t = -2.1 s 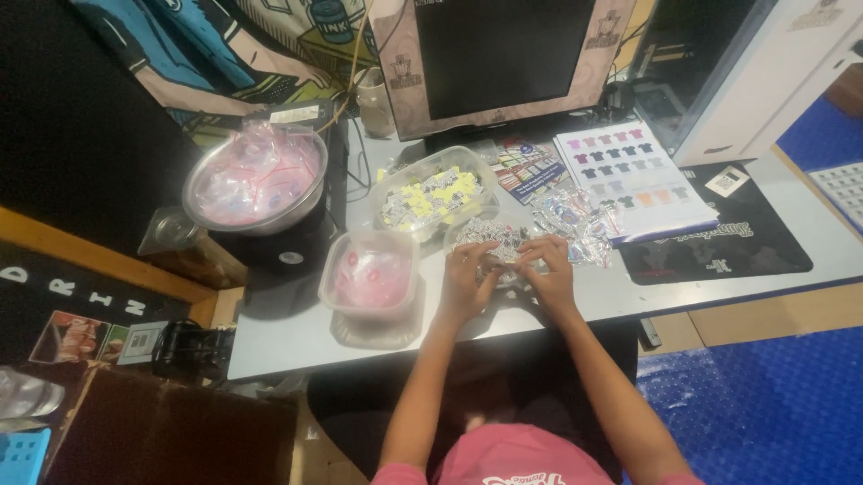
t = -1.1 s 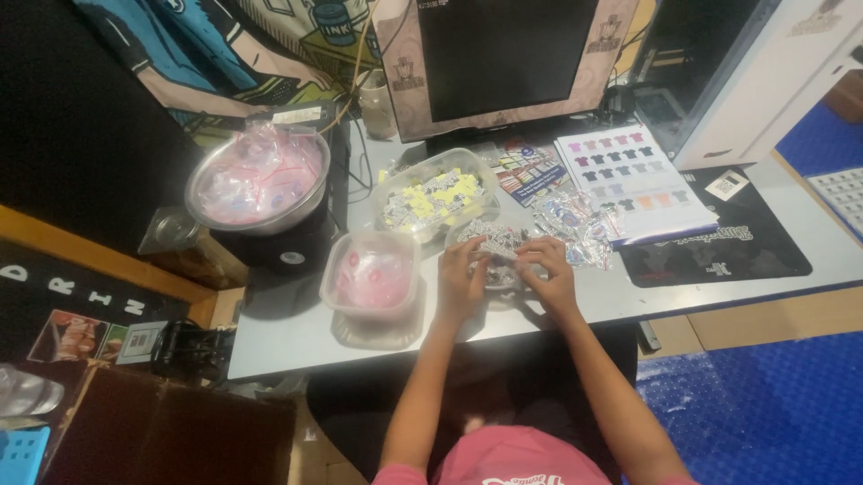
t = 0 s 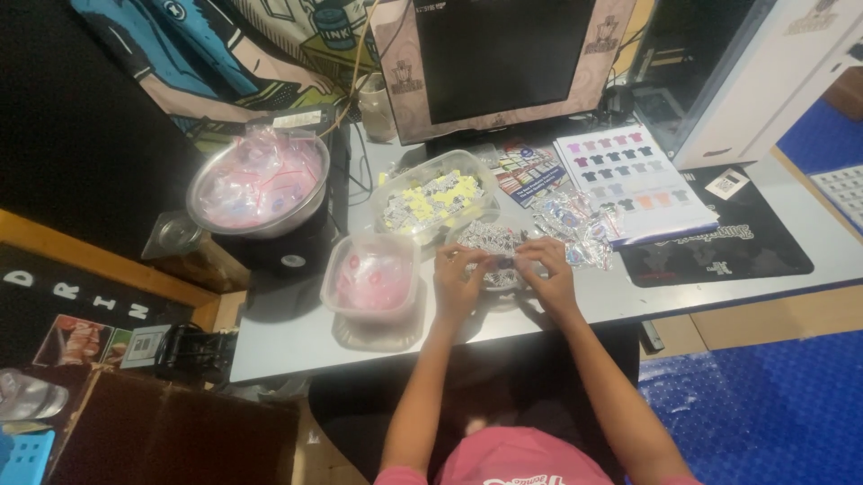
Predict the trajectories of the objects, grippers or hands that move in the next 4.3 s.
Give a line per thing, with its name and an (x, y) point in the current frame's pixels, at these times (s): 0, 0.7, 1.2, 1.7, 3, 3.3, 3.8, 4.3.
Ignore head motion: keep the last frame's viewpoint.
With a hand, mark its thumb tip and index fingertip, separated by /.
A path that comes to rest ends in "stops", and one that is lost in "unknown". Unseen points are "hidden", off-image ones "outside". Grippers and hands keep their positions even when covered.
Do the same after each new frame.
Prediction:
left hand: (492, 260)/(486, 257) (491, 260)/(488, 255) (487, 257)/(479, 241) (536, 295)/(517, 256) (508, 274)/(491, 247) (509, 277)/(493, 248) (515, 282)/(502, 252) (512, 291)/(497, 262)
right hand: (513, 262)/(514, 261) (511, 265)/(513, 264) (513, 262)/(514, 263) (519, 263)/(508, 260) (536, 247)/(535, 245) (546, 249)/(541, 232) (514, 269)/(523, 264) (506, 271)/(518, 274)

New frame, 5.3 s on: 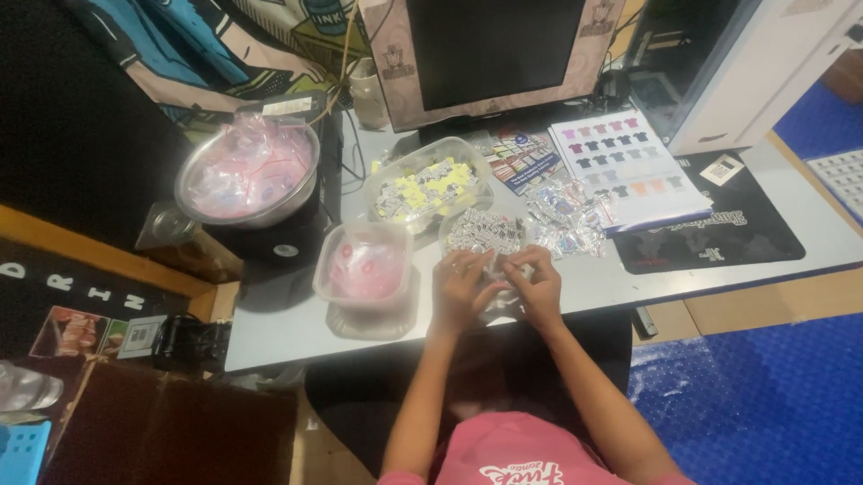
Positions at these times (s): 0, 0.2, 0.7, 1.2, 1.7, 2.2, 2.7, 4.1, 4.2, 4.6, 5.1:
left hand: (507, 287)/(492, 253) (505, 284)/(489, 251) (498, 285)/(488, 256) (501, 283)/(489, 255) (501, 285)/(491, 257) (503, 290)/(494, 258) (502, 291)/(492, 259) (468, 265)/(458, 250) (470, 266)/(461, 250) (484, 276)/(468, 253) (479, 272)/(458, 248)
right hand: (504, 264)/(513, 267) (501, 266)/(511, 267) (495, 276)/(506, 280) (499, 271)/(502, 277) (498, 269)/(506, 274) (495, 274)/(503, 278) (497, 275)/(495, 272) (492, 270)/(507, 253) (493, 267)/(506, 254) (498, 268)/(502, 267) (496, 271)/(499, 265)

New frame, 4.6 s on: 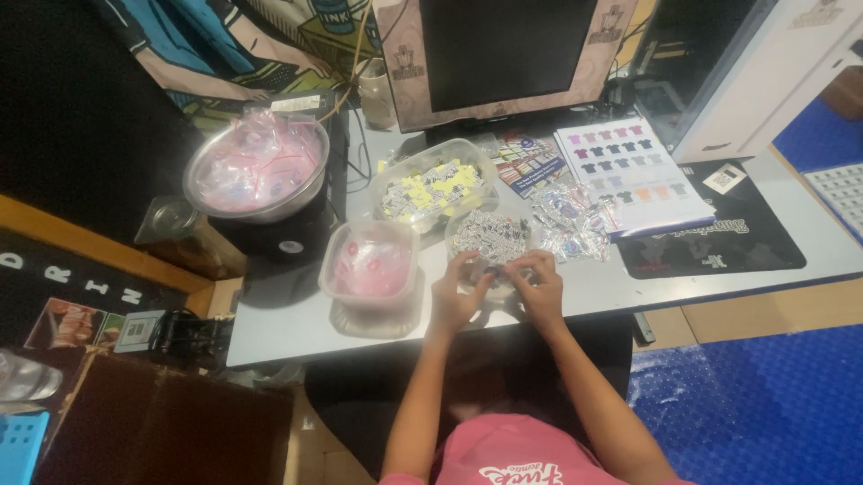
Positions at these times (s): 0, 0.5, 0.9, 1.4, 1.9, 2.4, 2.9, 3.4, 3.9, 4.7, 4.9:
left hand: (493, 276)/(477, 253) (487, 273)/(467, 248) (479, 266)/(478, 265) (484, 268)/(477, 260) (487, 269)/(482, 262) (479, 266)/(473, 252) (484, 272)/(473, 250) (493, 279)/(479, 249) (482, 273)/(478, 251) (489, 276)/(476, 251) (476, 265)/(477, 260)

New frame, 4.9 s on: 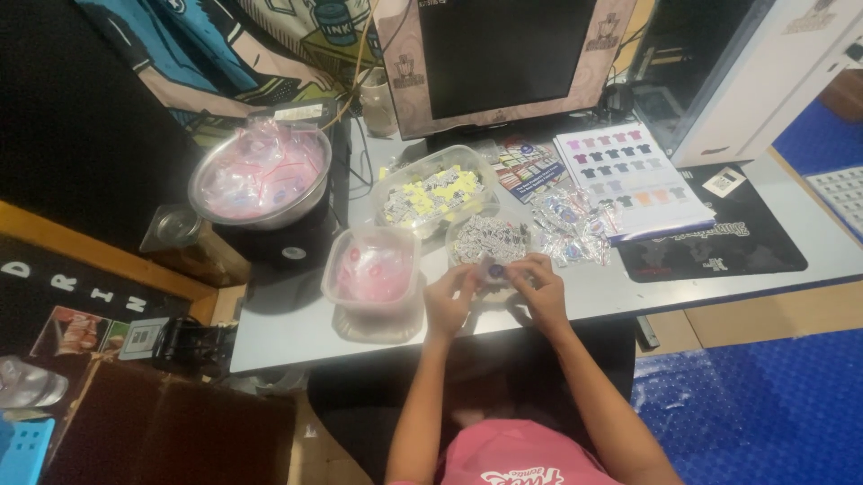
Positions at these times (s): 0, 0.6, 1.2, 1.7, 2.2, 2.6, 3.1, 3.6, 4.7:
small clear zip bag with a round blue sticker: (495, 271) (494, 271) (492, 270) (493, 270) (493, 271) (492, 271) (494, 281) (495, 284) (465, 276)
left hand: (478, 270)/(479, 265) (477, 270)/(481, 268) (475, 269)/(476, 267) (478, 269)/(478, 270) (480, 270)/(480, 271) (481, 272)/(480, 268) (515, 300)/(491, 260) (509, 301)/(494, 265) (489, 273)/(464, 252)

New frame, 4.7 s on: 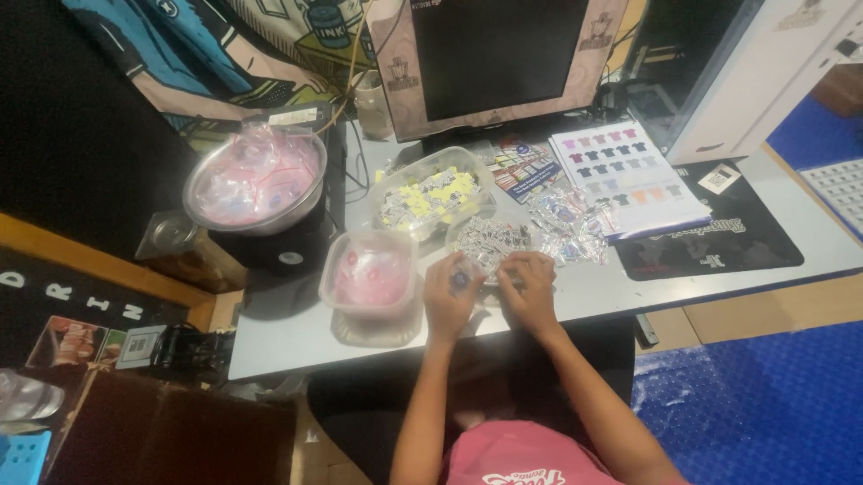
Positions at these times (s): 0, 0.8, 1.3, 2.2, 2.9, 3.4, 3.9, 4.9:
small clear zip bag with a round blue sticker: (462, 279) (470, 279) (470, 279) (467, 276) (463, 272) (467, 274) (473, 275) (488, 278)
left hand: (486, 275)/(461, 255) (493, 280)/(473, 255) (491, 279)/(470, 255) (487, 276)/(465, 254) (482, 270)/(458, 247) (485, 272)/(462, 247) (495, 281)/(472, 256) (502, 288)/(487, 263)
right hand: (501, 271)/(500, 272) (507, 276)/(500, 255) (507, 274)/(494, 266) (506, 277)/(494, 279) (511, 261)/(496, 257) (496, 273)/(496, 270) (521, 249)/(520, 249) (498, 269)/(501, 264)

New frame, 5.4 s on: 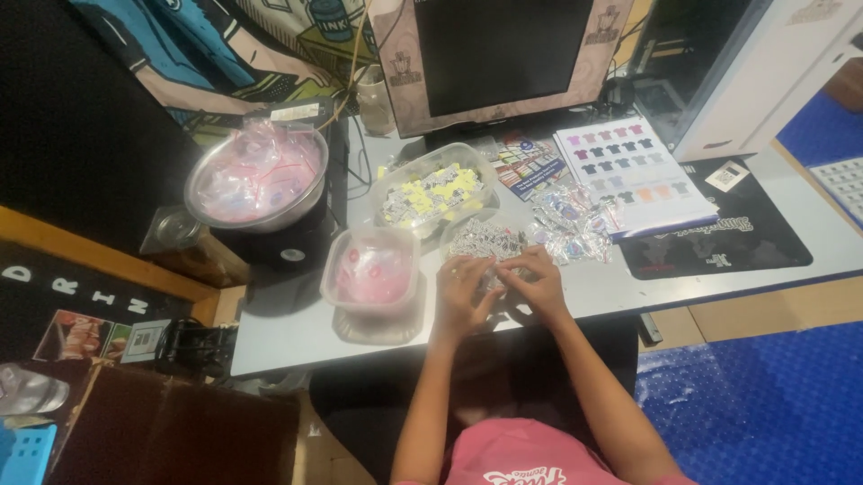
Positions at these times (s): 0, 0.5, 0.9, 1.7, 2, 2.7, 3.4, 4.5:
left hand: (505, 289)/(494, 260) (509, 293)/(501, 266) (486, 274)/(470, 250) (487, 276)/(467, 254) (488, 276)/(470, 256) (476, 270)/(464, 269) (472, 267)/(472, 270) (476, 268)/(472, 264)
right hand: (500, 272)/(501, 266) (501, 273)/(509, 254) (500, 273)/(509, 246) (497, 276)/(506, 256) (497, 274)/(503, 268) stops

